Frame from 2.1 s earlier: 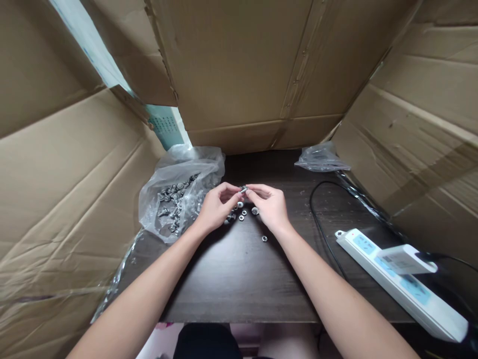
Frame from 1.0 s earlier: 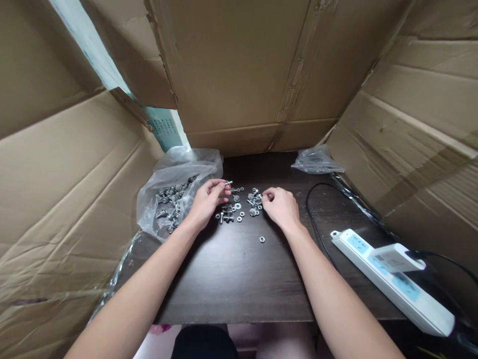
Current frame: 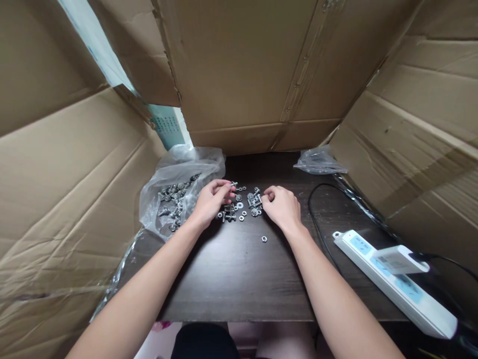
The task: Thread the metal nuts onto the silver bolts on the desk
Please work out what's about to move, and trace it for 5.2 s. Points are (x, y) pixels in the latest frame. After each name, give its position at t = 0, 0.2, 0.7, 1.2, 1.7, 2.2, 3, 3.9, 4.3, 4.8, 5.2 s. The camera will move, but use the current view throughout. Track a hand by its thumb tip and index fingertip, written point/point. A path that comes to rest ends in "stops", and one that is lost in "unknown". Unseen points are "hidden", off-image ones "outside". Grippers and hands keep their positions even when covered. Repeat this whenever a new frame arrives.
small metal washer: hidden hidden hidden hidden hidden (252, 188) (242, 190) (240, 190) (240, 190) hidden hidden
metal nut: hidden hidden hidden hidden hidden hidden hidden hidden hidden (241, 206) (243, 191)
left hand: (231, 183)/(230, 185) (232, 184)/(231, 184) (233, 184)/(231, 185) (231, 184)/(231, 185) (231, 184)/(232, 184) (230, 186)/(230, 185) (241, 196)/(236, 195) (241, 193)/(238, 192) (242, 194)/(238, 194) (239, 190)/(236, 191) (244, 196)/(240, 195)
right hand: (267, 197)/(263, 196) (267, 196)/(263, 197) (268, 196)/(263, 197) (264, 197)/(257, 196) (262, 190)/(252, 180) (257, 188)/(250, 188) (240, 195)/(242, 183) (246, 192)/(236, 187) (242, 192)/(239, 190) (246, 195)/(243, 209) (244, 193)/(243, 195)

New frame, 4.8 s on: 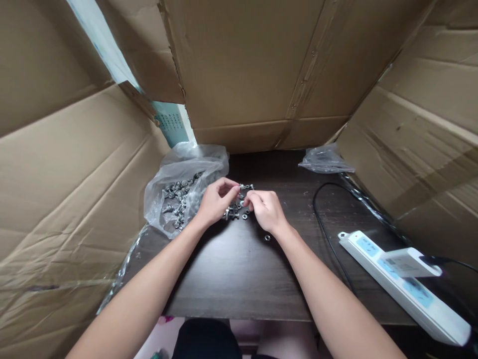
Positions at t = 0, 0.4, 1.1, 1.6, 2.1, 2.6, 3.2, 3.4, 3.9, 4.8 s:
metal nut: (245, 204) (247, 189) stops
left hand: (242, 188)/(239, 189) (248, 194)/(244, 193) stops
right hand: (250, 193)/(247, 208) (248, 191)/(246, 194) (246, 190)/(244, 191) (249, 186)/(249, 195) (250, 189)/(250, 196) (250, 189)/(248, 194) (250, 188)/(248, 195) (251, 187)/(251, 197) (251, 185)/(256, 200) (250, 189)/(250, 196)

